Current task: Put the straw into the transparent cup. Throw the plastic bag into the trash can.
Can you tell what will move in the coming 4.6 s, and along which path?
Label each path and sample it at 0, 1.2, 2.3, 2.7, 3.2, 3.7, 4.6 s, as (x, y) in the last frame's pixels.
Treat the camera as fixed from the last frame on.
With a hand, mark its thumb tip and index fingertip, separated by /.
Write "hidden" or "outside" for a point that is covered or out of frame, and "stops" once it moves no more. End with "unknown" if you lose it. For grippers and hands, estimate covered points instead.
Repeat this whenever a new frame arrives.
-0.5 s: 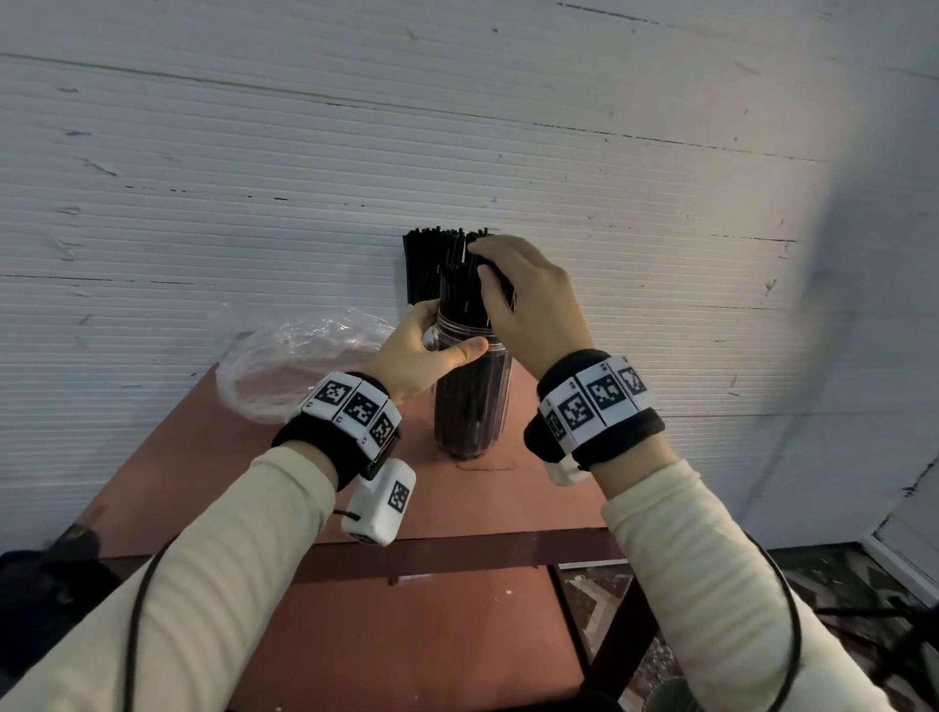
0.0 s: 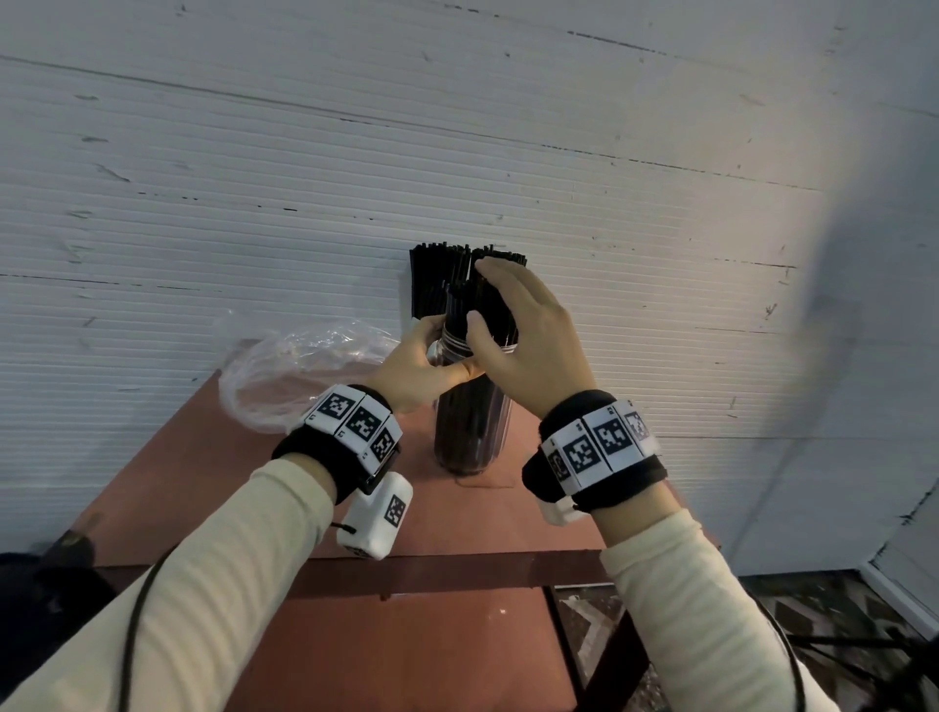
transparent cup of black straws: (472, 393) (478, 369) (546, 303) stops
clear plastic bag: (301, 374) (301, 374) (301, 374) (301, 374) (345, 374) (326, 334) (445, 296)
left hand: (483, 358)/(460, 318) (471, 361)/(480, 331) (453, 309)/(415, 285) (446, 291)/(401, 261) (341, 340)/(349, 317) (298, 290)/(301, 268) (400, 292)/(402, 261)
right hand: (474, 310)/(478, 267) (462, 351)/(492, 304) (525, 288)/(561, 284) (539, 288)/(598, 271) (403, 365)/(395, 369) (364, 365)/(375, 350) (469, 302)/(470, 238)

